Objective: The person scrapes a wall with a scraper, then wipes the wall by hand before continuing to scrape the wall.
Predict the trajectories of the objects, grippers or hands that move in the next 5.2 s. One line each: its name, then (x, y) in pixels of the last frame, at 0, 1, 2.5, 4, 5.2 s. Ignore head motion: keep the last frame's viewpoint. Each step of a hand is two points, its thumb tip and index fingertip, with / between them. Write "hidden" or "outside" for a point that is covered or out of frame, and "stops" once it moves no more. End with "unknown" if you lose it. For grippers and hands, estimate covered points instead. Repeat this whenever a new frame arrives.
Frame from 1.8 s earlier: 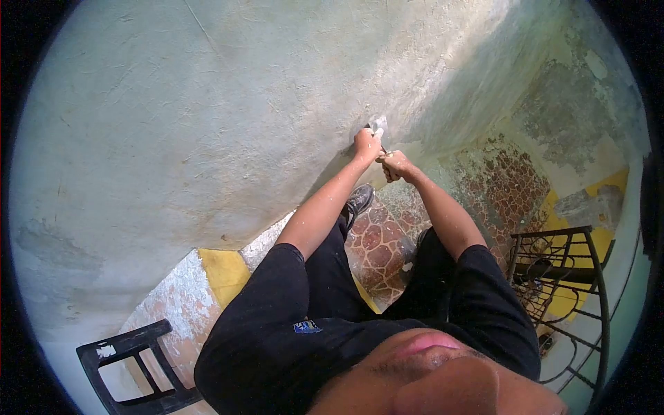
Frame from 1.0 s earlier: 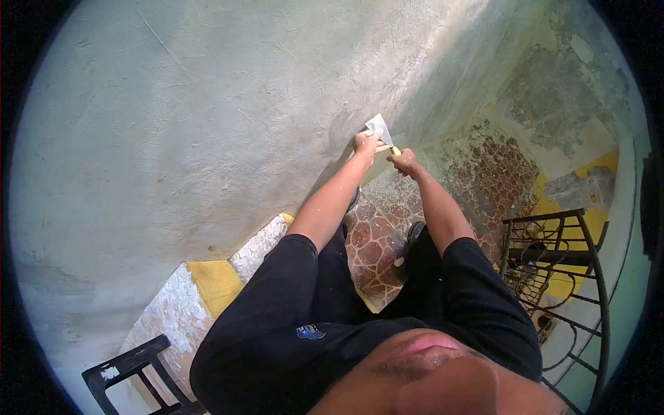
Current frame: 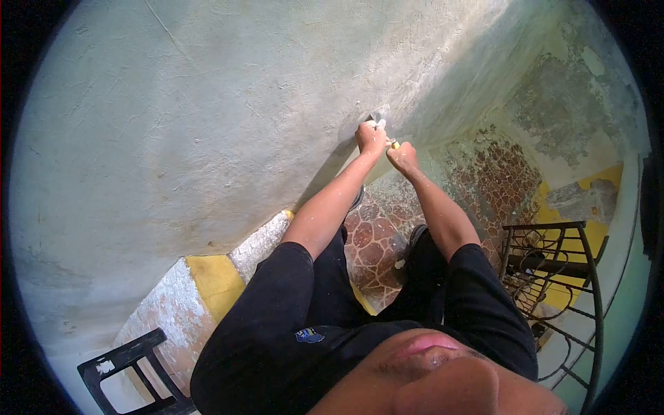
right hand: (392, 148)/(399, 150) (395, 151)/(400, 152) (392, 150)/(397, 154) (375, 161)/(380, 169) (388, 156)/(392, 159)

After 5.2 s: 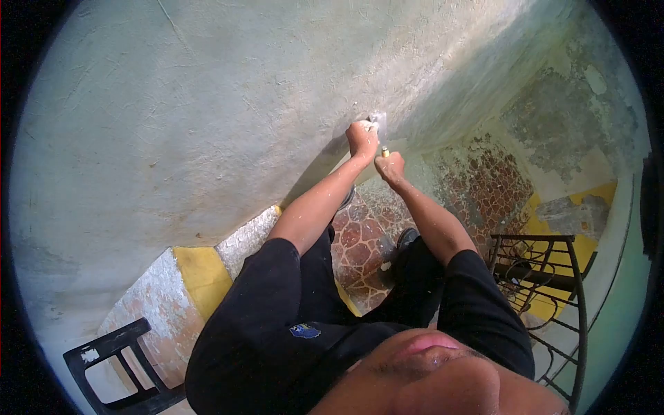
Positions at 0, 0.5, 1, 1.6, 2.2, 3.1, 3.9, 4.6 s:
metal scraper with yellow handle: (382, 137) (383, 131) (381, 138) (383, 138) (380, 134) (365, 143) (355, 152) (345, 139)
left hand: (375, 125)/(374, 129) (376, 120)/(375, 125) (374, 124)/(374, 126) (372, 126)/(372, 130) (371, 122)/(371, 125) (354, 124)/(358, 124) (348, 134)/(353, 136) (337, 137)/(339, 144)
right hand: (381, 159)/(385, 162) (378, 155)/(382, 160) (378, 158)/(382, 162) (381, 160)/(386, 164) (376, 159)/(379, 164) (360, 169)/(368, 178) (348, 169)/(356, 180) (327, 167)/(333, 176)

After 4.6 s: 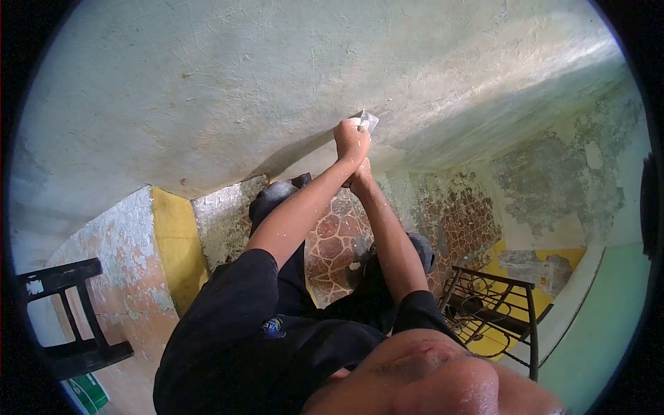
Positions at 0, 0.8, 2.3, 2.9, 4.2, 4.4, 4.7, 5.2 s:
metal scraper with yellow handle: (369, 129) (383, 132) (385, 133) (385, 133) (379, 138) (378, 137) stops
left hand: (363, 124)/(362, 132) (373, 117)/(378, 124) (372, 118)/(378, 122) (371, 118)/(375, 122) (372, 119)/(378, 125) (374, 120)/(373, 124) (373, 121)/(371, 126) (371, 122)/(368, 126)
right hand: (343, 149)/(346, 160) (368, 150)/(374, 162) (376, 144)/(387, 154) (376, 144)/(387, 153) (374, 153)/(381, 160) (374, 151)/(379, 162) (371, 153)/(375, 161) (368, 156)/(369, 163)

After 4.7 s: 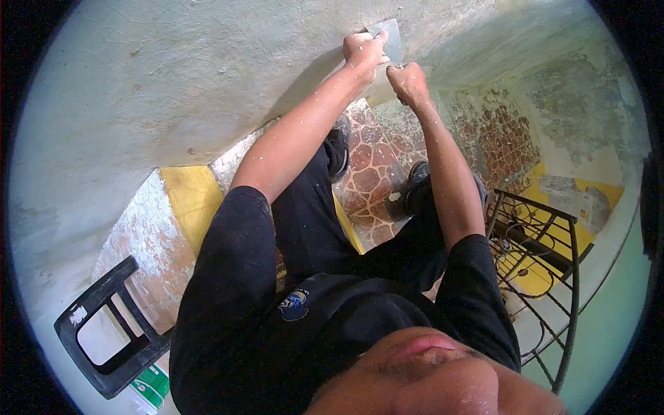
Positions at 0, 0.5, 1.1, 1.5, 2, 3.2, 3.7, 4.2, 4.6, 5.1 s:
metal scraper with yellow handle: (394, 53) (391, 55) (391, 112) (371, 131) hidden (373, 112) (370, 111) (366, 109) (372, 115) (375, 119)
left hand: (386, 33)/(384, 41) (384, 35)/(381, 41) (381, 80)/(368, 82) (383, 76)/(369, 77) (383, 73)/(367, 74) (390, 86)/(372, 87) (389, 86)/(370, 85) (391, 86)/(373, 87) (389, 86)/(370, 85) (387, 86)/(369, 84)
right hand: (392, 71)/(398, 80) (389, 75)/(392, 82) (399, 114)/(406, 117) (379, 131)/(382, 134) (382, 125)/(394, 126) (363, 121)/(365, 125) (362, 121)/(365, 124) (362, 121)/(363, 120) (363, 122)/(364, 126) (365, 126)/(366, 131)

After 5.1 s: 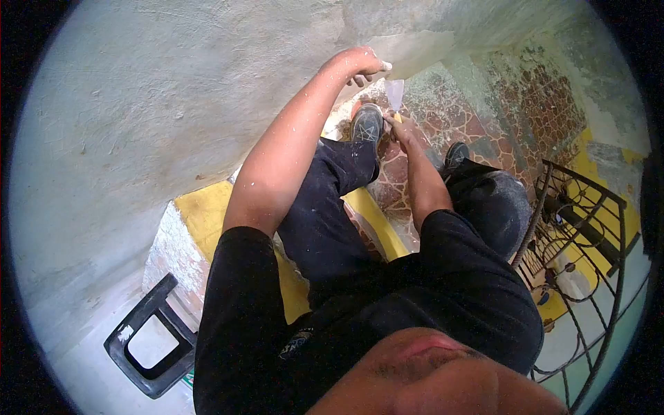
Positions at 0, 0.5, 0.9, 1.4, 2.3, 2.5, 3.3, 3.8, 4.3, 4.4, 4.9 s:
metal scraper with yellow handle: (395, 104) (399, 109) (397, 113) (396, 112) (391, 107) (398, 98) (430, 11) outside (398, 37) (388, 38) (381, 30)
left hand: (392, 69)/(373, 68) (392, 72)/(373, 72) (391, 67)/(372, 68) (389, 64)/(371, 67) (388, 64)/(369, 66) (382, 64)/(364, 65) (397, 8)/(387, 30) outside/(397, 3) (362, 7)/(365, 12) (358, 11)/(357, 15) (349, 10)/(348, 16)
right hand: (384, 114)/(387, 118) (383, 118)/(385, 121) (384, 115)/(381, 118) (381, 114)/(380, 118) (379, 105)/(377, 111) (387, 102)/(383, 103) (407, 23)/(404, 34) (423, 11)/(430, 29) (382, 62)/(408, 74) (376, 67)/(399, 78) (389, 49)/(403, 55)

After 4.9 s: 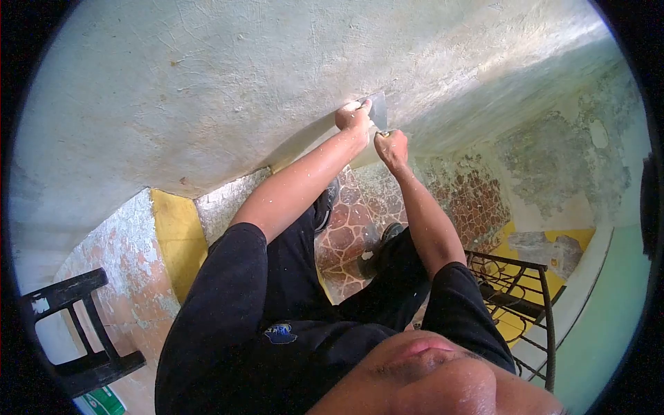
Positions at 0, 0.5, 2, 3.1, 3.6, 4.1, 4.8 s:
metal scraper with yellow handle: (381, 120) (379, 119) (349, 128) (364, 122) (371, 118) stops
left hand: (369, 101)/(364, 104) (367, 98)/(366, 101) (349, 114)/(345, 118) (368, 104)/(361, 111) (370, 105)/(369, 110) stops
right hand: (381, 134)/(386, 141) (377, 132)/(383, 141) (335, 145)/(359, 122) (346, 137)/(370, 113) (367, 144)/(381, 111) stops

